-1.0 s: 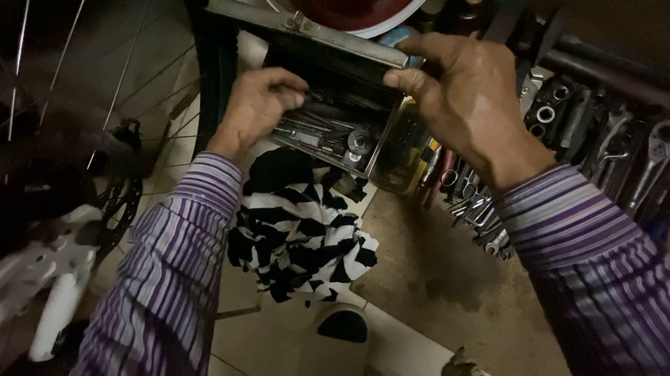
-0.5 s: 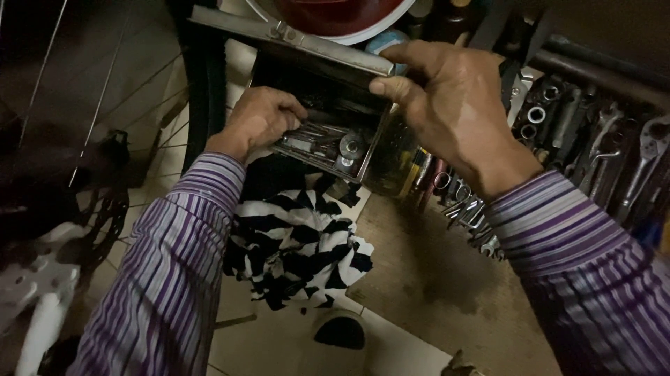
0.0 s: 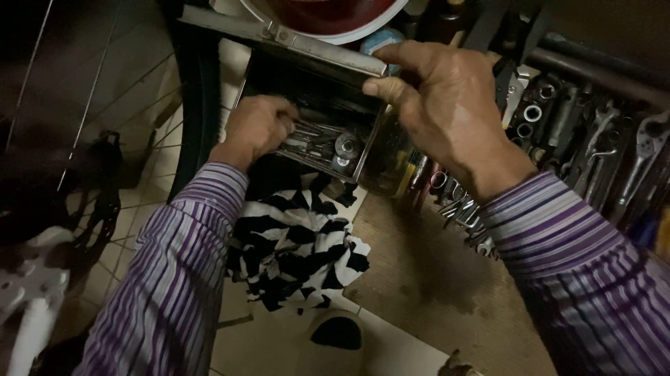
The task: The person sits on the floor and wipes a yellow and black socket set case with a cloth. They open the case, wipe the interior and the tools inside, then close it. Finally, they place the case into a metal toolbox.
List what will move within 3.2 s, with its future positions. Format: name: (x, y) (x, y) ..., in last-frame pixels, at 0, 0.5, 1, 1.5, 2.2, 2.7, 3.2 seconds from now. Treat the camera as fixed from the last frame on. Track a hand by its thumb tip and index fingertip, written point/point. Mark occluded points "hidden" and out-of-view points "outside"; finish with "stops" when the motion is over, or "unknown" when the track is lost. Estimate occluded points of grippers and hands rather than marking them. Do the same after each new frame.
metal toolbox with hinged lid: (291, 56) (293, 54) (298, 56) (294, 55) (292, 57) (289, 66) (307, 114)
small shiny packet of parts: hidden hidden (293, 102) (267, 88) (286, 107) hidden hidden
left hand: (289, 123)/(298, 118) (300, 113)/(284, 94) (302, 103)/(280, 90) (266, 93)/(259, 80) (284, 104)/(287, 111) (275, 108)/(266, 96) (294, 215)/(265, 191)
right hand: (366, 81)/(373, 56) (368, 79)/(374, 51) (369, 79)/(376, 47) (369, 79)/(375, 49) (364, 79)/(373, 54) (364, 94)/(372, 83) (383, 218)/(361, 189)

